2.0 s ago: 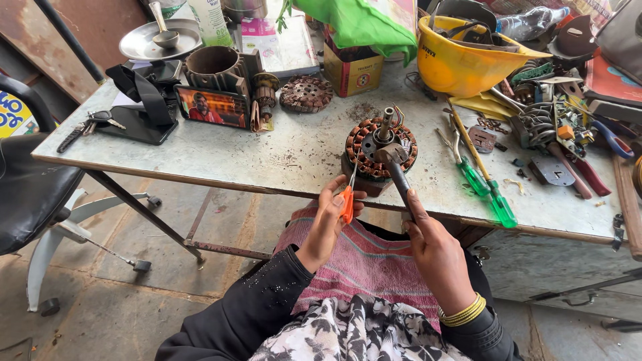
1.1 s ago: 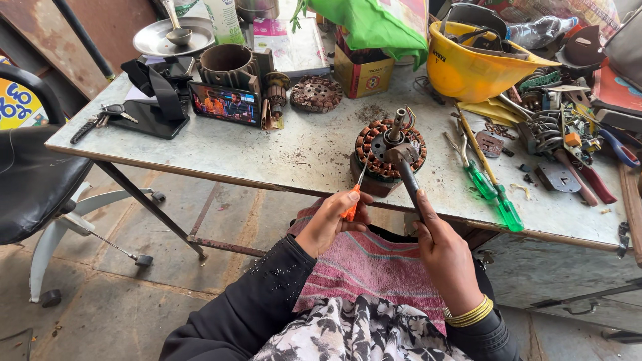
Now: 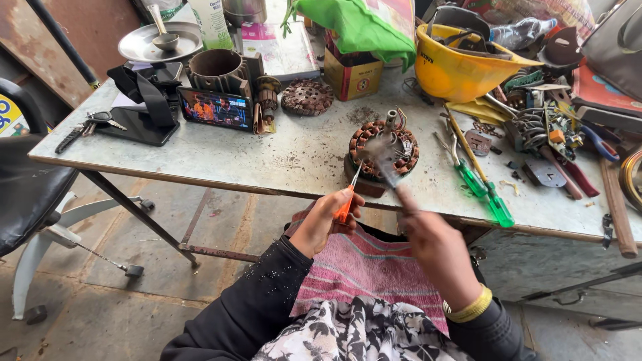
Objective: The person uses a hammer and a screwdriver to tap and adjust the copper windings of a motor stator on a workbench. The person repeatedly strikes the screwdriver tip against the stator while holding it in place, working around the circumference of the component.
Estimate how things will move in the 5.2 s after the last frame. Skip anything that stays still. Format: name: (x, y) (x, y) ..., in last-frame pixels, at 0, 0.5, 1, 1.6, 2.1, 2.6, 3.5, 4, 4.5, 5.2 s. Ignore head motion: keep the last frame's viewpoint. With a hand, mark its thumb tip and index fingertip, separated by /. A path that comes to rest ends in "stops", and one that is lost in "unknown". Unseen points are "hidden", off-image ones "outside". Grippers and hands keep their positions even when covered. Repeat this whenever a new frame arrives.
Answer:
claw hammer with dark handle: (396, 186) (394, 181) (395, 180) (433, 173) (424, 177) (420, 191) (434, 190) (431, 191) (422, 190) (433, 202)
orange-handled scissors: (349, 192) (350, 197) (352, 198) (357, 204) (372, 208) (366, 210) (344, 194) (384, 102) (407, 112) (367, 122)
copper-wound stator with shaft: (384, 148) (384, 148) (384, 148) (384, 148) (384, 148) (384, 148) (384, 148) (384, 148) (388, 156) (371, 165)
left hand: (345, 191)/(360, 204) (347, 192)/(360, 206) (356, 197)/(360, 208) (365, 201)/(361, 217) (384, 208)/(383, 224) (372, 209)/(378, 224) (350, 203)/(359, 205) (388, 118)/(389, 97) (415, 123)/(407, 113) (379, 129)/(374, 118)
right hand: (403, 220)/(409, 184) (412, 221)/(407, 185) (419, 225)/(411, 188) (441, 220)/(446, 184) (435, 220)/(439, 183) (430, 229)/(435, 196) (441, 228)/(445, 195) (437, 227)/(441, 196) (431, 228)/(435, 198) (430, 236)/(445, 208)

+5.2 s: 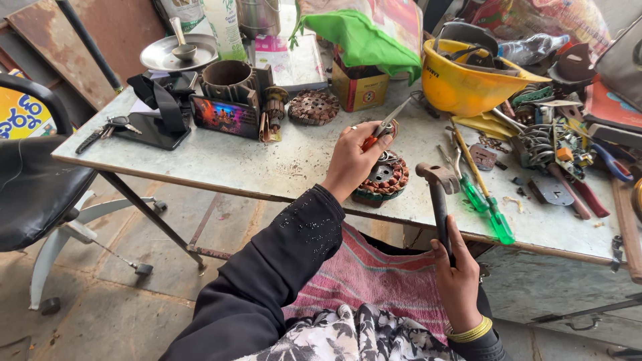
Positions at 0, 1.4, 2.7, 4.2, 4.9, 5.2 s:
claw hammer with dark handle: (440, 211) (429, 209) (430, 211) (425, 216) stops
orange-handled scissors: (378, 131) (387, 136) (333, 188) (327, 183) (322, 177) (324, 173)
copper-wound stator with shaft: (380, 171) (391, 166) (385, 158) stops
left hand: (389, 139)/(385, 128) (401, 137)/(405, 125) (328, 195)/(323, 188) (321, 188)/(319, 181) (313, 178)/(317, 174) (308, 172)/(313, 169)
right hand: (436, 244)/(452, 217) (431, 246)/(441, 217) (427, 247)/(440, 216) (425, 255)/(436, 224) stops

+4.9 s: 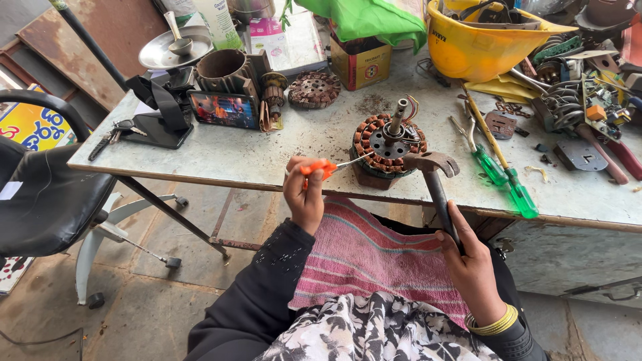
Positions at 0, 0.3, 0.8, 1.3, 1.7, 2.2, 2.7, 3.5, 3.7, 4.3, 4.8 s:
orange-handled scissors: (330, 167) (331, 163) (333, 170) (336, 180) (336, 177) (347, 179) (340, 173) (339, 176) (333, 168) (326, 162) (328, 160)
left hand: (321, 168)/(324, 165) (315, 163)/(320, 159) (323, 174)/(325, 166) (331, 191)/(328, 185) (328, 186)/(327, 181) (349, 194)/(344, 187) (334, 177)/(332, 172) (334, 183)/(335, 180) (321, 175)/(326, 173) (302, 153)/(307, 167) (311, 150)/(313, 152)
right hand: (441, 237)/(450, 204) (442, 237)/(452, 203) (442, 237)/(452, 205) (440, 237)/(451, 204) (443, 237)/(453, 203) (446, 238)/(455, 204) (445, 239)/(457, 206) (441, 240)/(450, 205) (436, 239)/(447, 205) (427, 241)/(439, 207) (430, 238)/(440, 204)

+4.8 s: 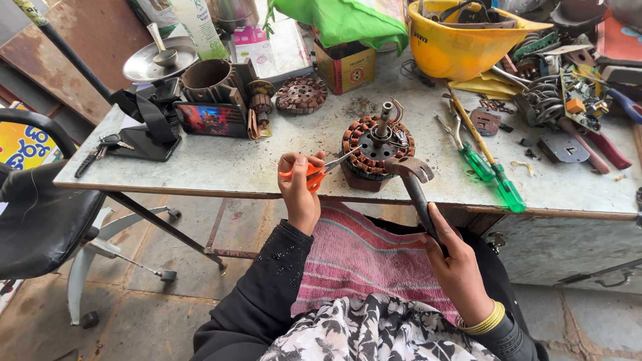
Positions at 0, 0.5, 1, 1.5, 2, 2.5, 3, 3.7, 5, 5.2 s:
claw hammer with dark handle: (418, 199) (444, 155) (420, 150) (425, 163) (480, 151) (434, 142) (432, 145) (417, 144) (430, 149) (401, 164)
orange-handled scissors: (319, 168) (329, 162) (338, 162) (345, 162) (347, 161) (354, 168) (353, 171) (345, 160) (338, 165) (337, 162)
copper-wound stator with shaft: (378, 146) (378, 146) (378, 146) (378, 146) (378, 146) (392, 140) (391, 140) (381, 139) (372, 132) (372, 132)
left hand: (301, 159)/(303, 161) (314, 151)/(317, 152) (326, 151)/(327, 159) (334, 152)/(336, 161) (337, 151)/(339, 156) (358, 168)/(353, 170) (352, 168)/(361, 174) (339, 157)/(349, 165) (331, 153)/(343, 169) (330, 152)/(342, 169)
right hand: (423, 239)/(431, 206) (447, 203)/(457, 165) (431, 197)/(431, 156) (433, 203)/(430, 171) (475, 191)/(495, 152) (438, 176)/(443, 140) (434, 175)/(437, 139) (419, 172)/(424, 137) (431, 192)/(441, 154) (420, 202)/(418, 165)

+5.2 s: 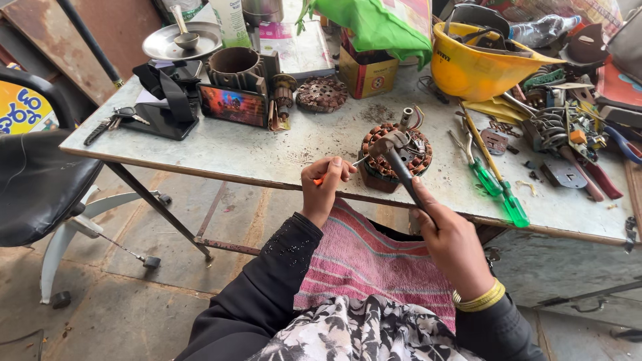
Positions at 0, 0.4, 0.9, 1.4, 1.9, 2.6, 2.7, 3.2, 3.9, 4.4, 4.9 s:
claw hammer with dark handle: (405, 178) (408, 176) (401, 172) (409, 168) (408, 169) (400, 162) (402, 162) (407, 162) (447, 141) (465, 138) (498, 119)
orange-handled scissors: (343, 169) (340, 170) (340, 167) (341, 168) (343, 168) (356, 170) (356, 173) (356, 167) (348, 167) stops
left hand: (337, 159)/(346, 176) (335, 158)/(345, 175) (337, 157)/(347, 173) (334, 154)/(346, 170) (337, 157)/(349, 172) (357, 163)/(364, 170) (362, 171)/(366, 170) (359, 169)/(365, 170) (340, 159)/(351, 165) (343, 162)/(354, 170) (340, 164)/(351, 170)
right hand: (419, 215)/(421, 180) (418, 214)/(418, 178) (413, 213)/(416, 177) (423, 211)/(425, 172) (420, 211)/(421, 175) (420, 202)/(421, 164) (421, 202)/(422, 163) (419, 199)/(421, 164) (455, 200)/(462, 160) (468, 202)/(487, 159) (485, 194)/(508, 150)

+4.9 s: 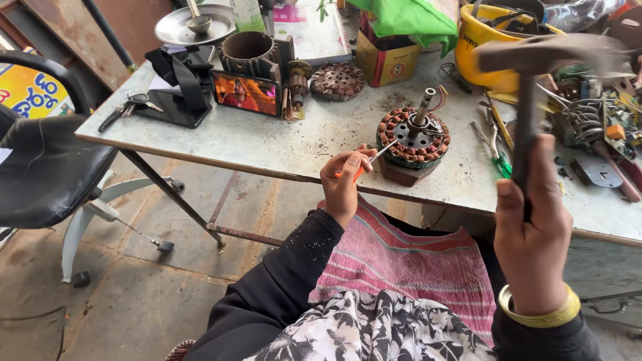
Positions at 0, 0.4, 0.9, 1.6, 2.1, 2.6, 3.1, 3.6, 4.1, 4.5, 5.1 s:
claw hammer with dark handle: (526, 125) (495, 132) (467, 161) (463, 160) (491, 185) (491, 185) (491, 185) (491, 185) (491, 185) (485, 171) (518, 151)
orange-handled scissors: (362, 165) (366, 164) (372, 163) (381, 168) (389, 168) (397, 167) (384, 170) (368, 171) stops
copper-wound stator with shaft: (413, 137) (413, 137) (413, 137) (413, 137) (418, 135) (431, 137) (428, 135) (419, 138) (424, 141) stops
left hand: (355, 157)/(366, 163) (358, 160)/(371, 157) (365, 161)/(378, 160) (378, 164)/(388, 166) (387, 165)/(399, 167) (396, 164)/(407, 166) (380, 165)/(393, 168) (360, 165)/(373, 167) stops
right hand: (503, 193)/(530, 149) (488, 197)/(502, 156) (467, 203)/(475, 169) (485, 165)/(482, 143) (437, 107)/(442, 96) (455, 107)/(464, 101) (445, 115)/(453, 107) (432, 122)/(445, 112) (461, 166)/(487, 134) (479, 185)/(494, 162) (505, 190)/(519, 167)

